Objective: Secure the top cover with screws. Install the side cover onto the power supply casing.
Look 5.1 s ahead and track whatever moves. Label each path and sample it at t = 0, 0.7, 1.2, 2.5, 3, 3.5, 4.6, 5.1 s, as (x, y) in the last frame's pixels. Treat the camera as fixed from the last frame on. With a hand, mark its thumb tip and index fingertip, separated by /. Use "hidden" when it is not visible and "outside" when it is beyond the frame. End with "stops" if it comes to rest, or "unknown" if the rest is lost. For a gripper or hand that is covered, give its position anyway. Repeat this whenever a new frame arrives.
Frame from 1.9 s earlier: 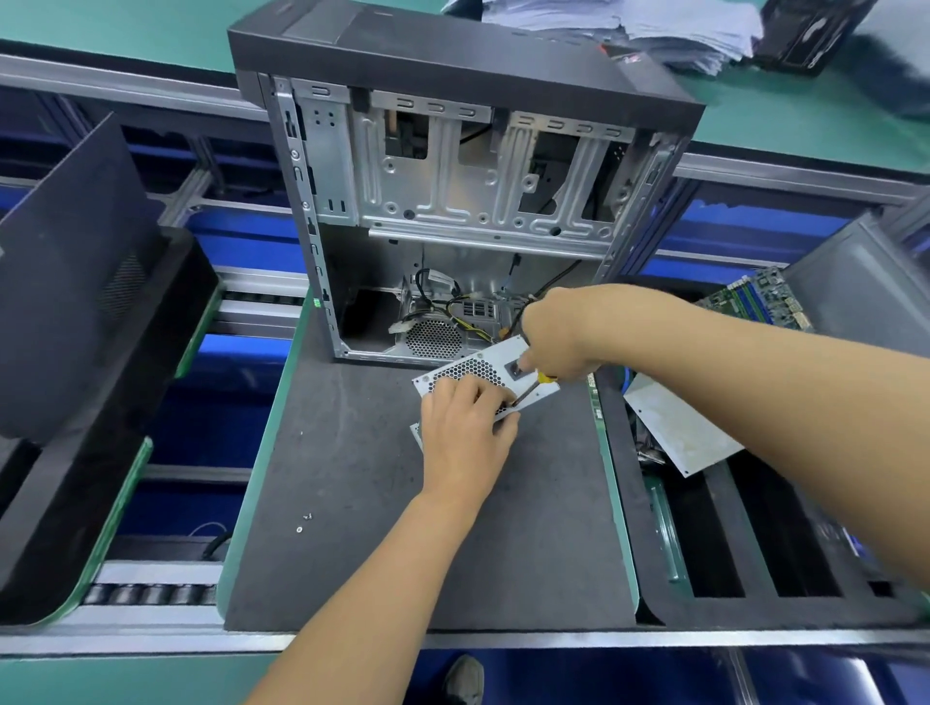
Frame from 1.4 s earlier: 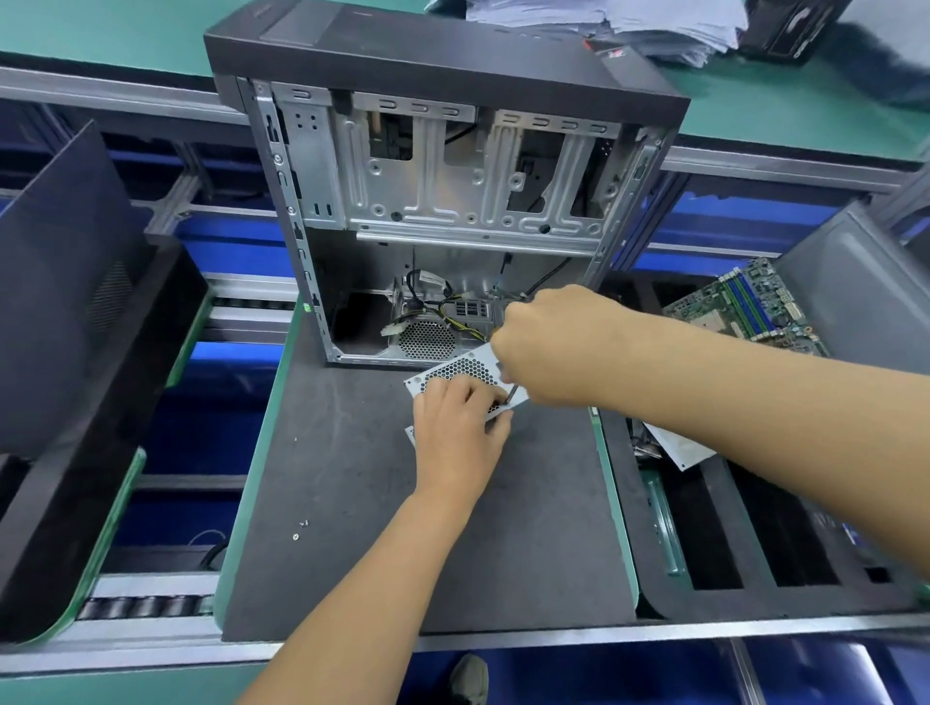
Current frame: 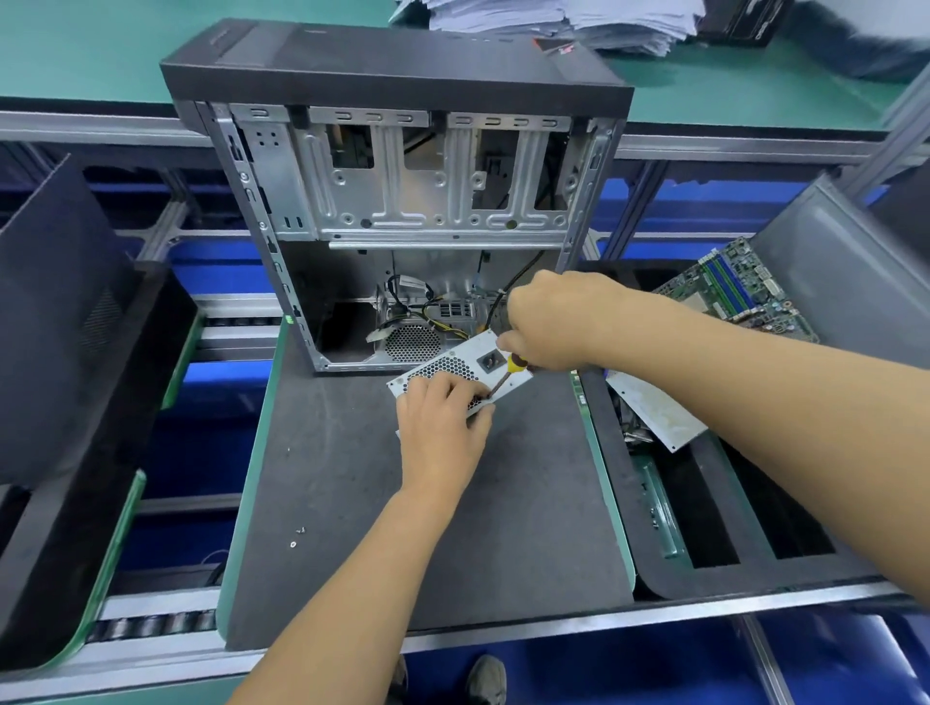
power supply base with circuit board: (465, 374) (494, 394) (452, 432) stops
gray metal power supply cover: (660, 410) (660, 410) (660, 410) (414, 372) (396, 390) (381, 407) (444, 380) (411, 347)
yellow and black screwdriver: (513, 365) (569, 431) stops
left hand: (481, 409)/(479, 399) (477, 446)/(452, 367) (453, 490)/(448, 455) (329, 340)/(361, 332) unknown
right hand: (498, 330)/(539, 325) (578, 449)/(573, 448) (701, 415)/(717, 443) (526, 454)/(500, 388) (491, 360)/(485, 366) (497, 324)/(498, 347) (494, 374)/(478, 366) (447, 283)/(432, 285)

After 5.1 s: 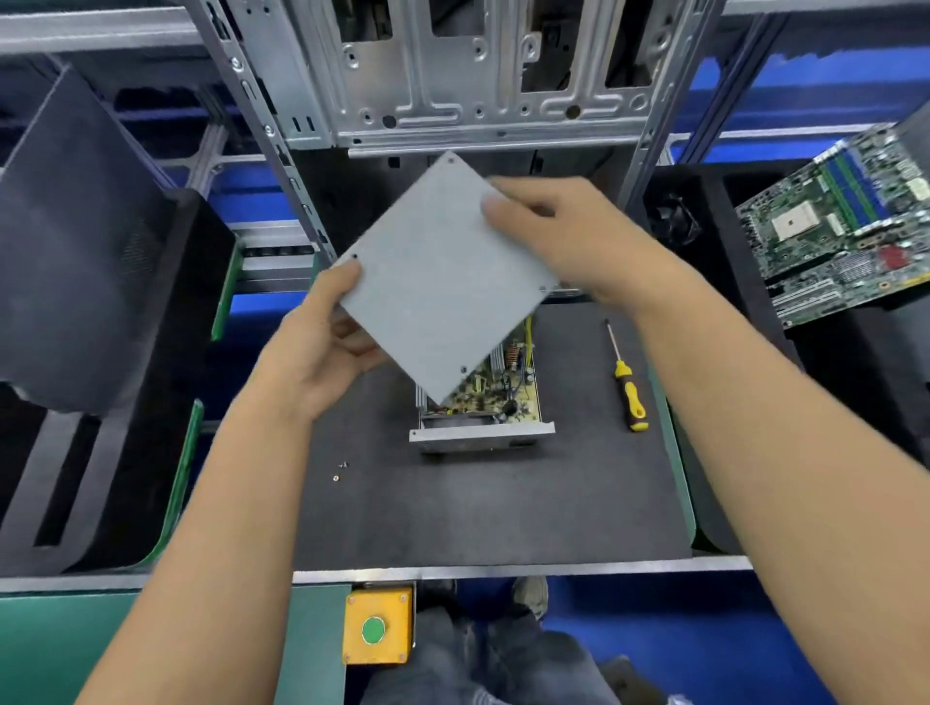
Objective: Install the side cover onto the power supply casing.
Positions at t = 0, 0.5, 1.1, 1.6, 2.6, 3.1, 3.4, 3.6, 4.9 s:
gray metal power supply cover: (446, 276) (432, 278) (543, 267) (483, 375) (477, 375) stops
left hand: (361, 272)/(382, 280) (411, 355)/(419, 342) (404, 365)/(427, 377) (410, 344)/(433, 384) (418, 346)/(436, 377) (422, 349)/(423, 395) (420, 348)/(421, 394) (421, 347)/(443, 366) (419, 341)/(433, 327)
right hand: (487, 192)/(470, 196) (514, 319)/(511, 313) (598, 285)/(619, 263) (526, 337)/(535, 300) (527, 327)/(524, 297) (538, 340)/(520, 329) (536, 335)/(515, 329) (536, 331)/(515, 328) (538, 325)/(526, 328)

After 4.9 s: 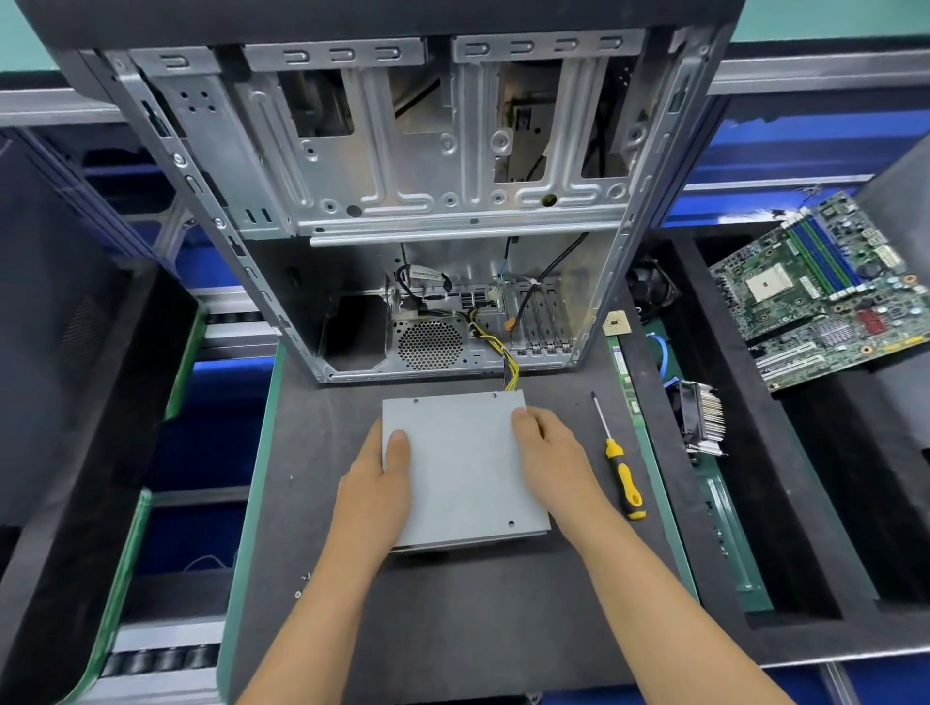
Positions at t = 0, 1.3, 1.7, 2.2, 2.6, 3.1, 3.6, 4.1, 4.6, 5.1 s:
left hand: (393, 432)/(408, 413) (402, 427)/(405, 405) (400, 423)/(397, 395) (390, 420)/(389, 395) (390, 442)/(385, 420) (395, 453)/(387, 424) (386, 450)/(372, 423) (383, 451)/(371, 426) (377, 445)/(373, 419) (389, 455)/(384, 428)
right hand: (522, 407)/(509, 407) (502, 404)/(491, 395) (505, 398)/(501, 386) (502, 395)/(499, 385) (502, 401)/(542, 370) (498, 412)/(496, 430) (498, 402)/(496, 428) (481, 399)/(485, 429) (481, 402)/(494, 424) (490, 412)/(488, 433)

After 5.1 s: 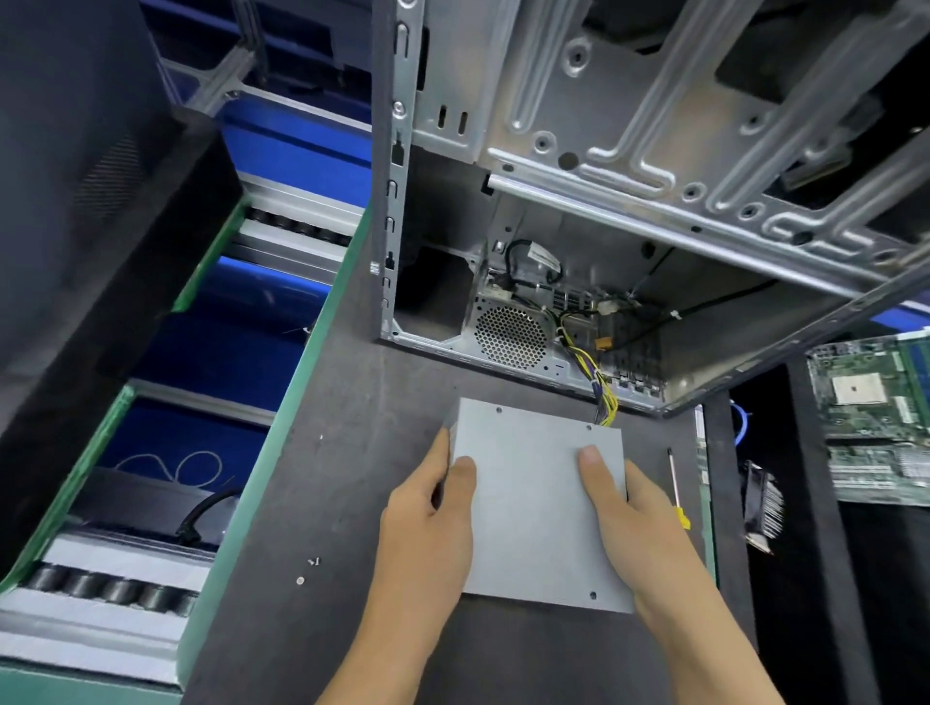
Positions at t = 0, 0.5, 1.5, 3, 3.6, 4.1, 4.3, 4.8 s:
gray metal power supply cover: (541, 503) (537, 502) (532, 501) (527, 509) stops
left hand: (461, 459)/(454, 422) (459, 455)/(477, 418) (453, 452)/(466, 425) (418, 526)/(422, 484) (475, 578)/(428, 500) (459, 568)/(427, 501) (457, 563)/(423, 500) (458, 578)/(423, 501)
right hand: (587, 447)/(567, 465) (588, 443)/(570, 471) (586, 440)/(571, 464) (586, 440)/(620, 412) (597, 464)/(579, 469) (604, 469)/(584, 475) (602, 473)/(582, 474) (586, 483)/(572, 488)

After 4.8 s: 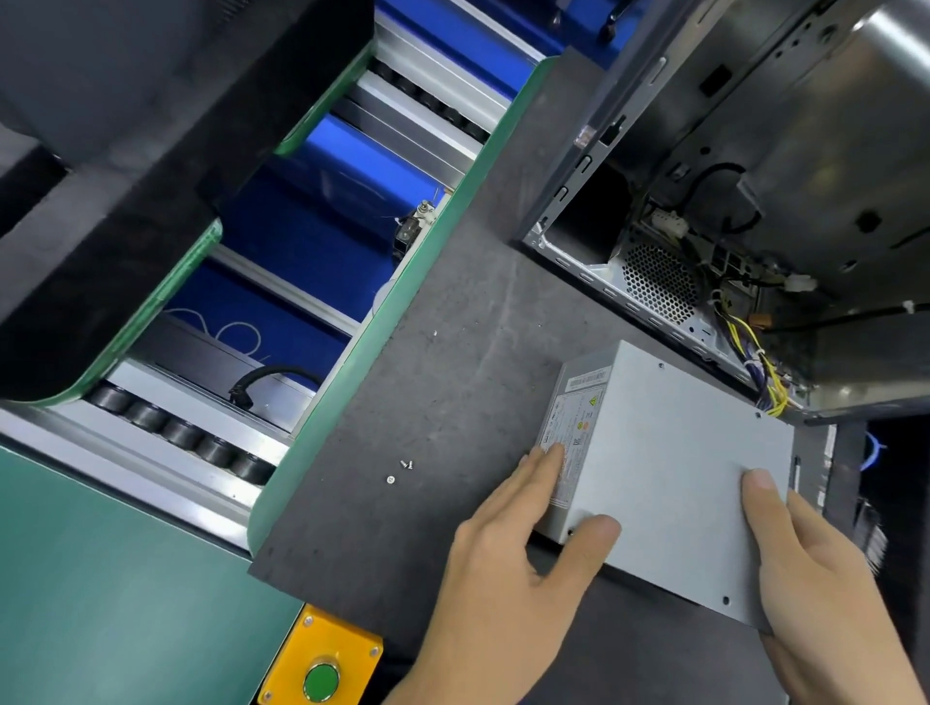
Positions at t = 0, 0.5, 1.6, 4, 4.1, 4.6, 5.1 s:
gray metal power supply cover: (676, 477) (653, 474) (663, 488) hidden hidden (616, 481) (630, 469)
left hand: (614, 536)/(567, 436) (647, 544)/(563, 406) (675, 599)/(797, 465) unknown
right hand: (751, 471)/(713, 471) (764, 479)/(703, 470) (778, 568)/(752, 532) unknown

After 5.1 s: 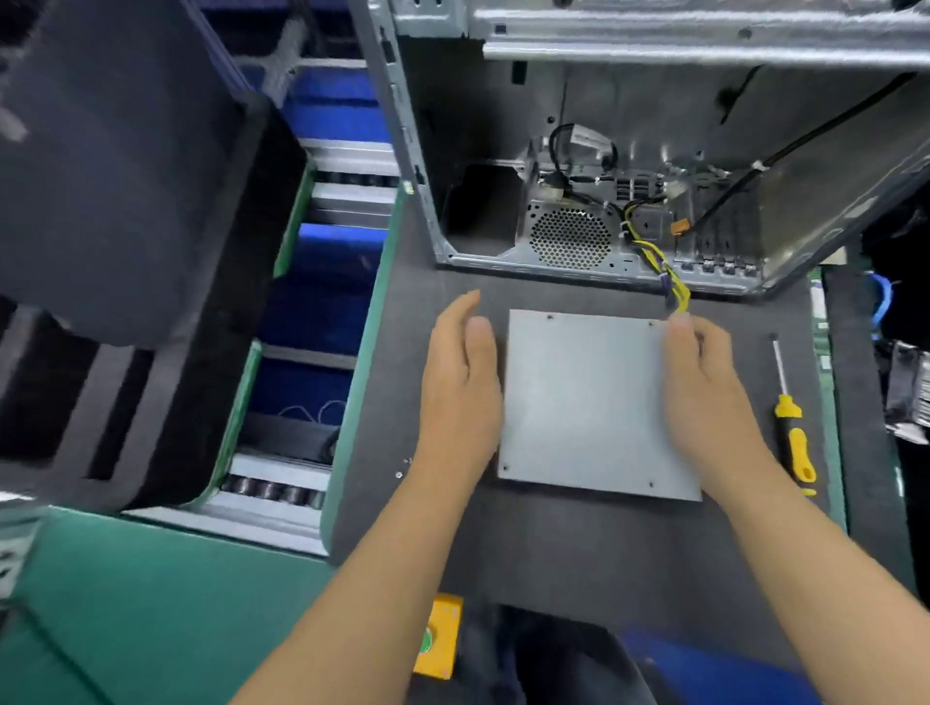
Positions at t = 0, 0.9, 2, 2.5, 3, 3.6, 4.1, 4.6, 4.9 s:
small silver screw: (398, 474) (386, 471) (467, 475) (501, 465) (503, 460) (498, 456) (500, 451) (508, 457) (508, 457)
small silver screw: (398, 465) (398, 464) (644, 478) (639, 478) (640, 475) (645, 475) (645, 473) (650, 478) (650, 478)
left hand: (475, 320)/(484, 290) (379, 481)/(379, 479) (460, 484)/(467, 478) (499, 474)/(504, 467) (500, 471)/(503, 481) (492, 455)/(494, 447) (497, 462)/(491, 455) (316, 465)/(343, 473) (304, 476)/(330, 482)
right hand: (674, 316)/(653, 327) (413, 474)/(400, 459) (675, 475)/(663, 472) (658, 489)/(652, 479) (659, 494)/(650, 480) (659, 490)/(648, 482) (663, 486)/(649, 477) (406, 526)/(406, 486) (410, 443)/(409, 440)

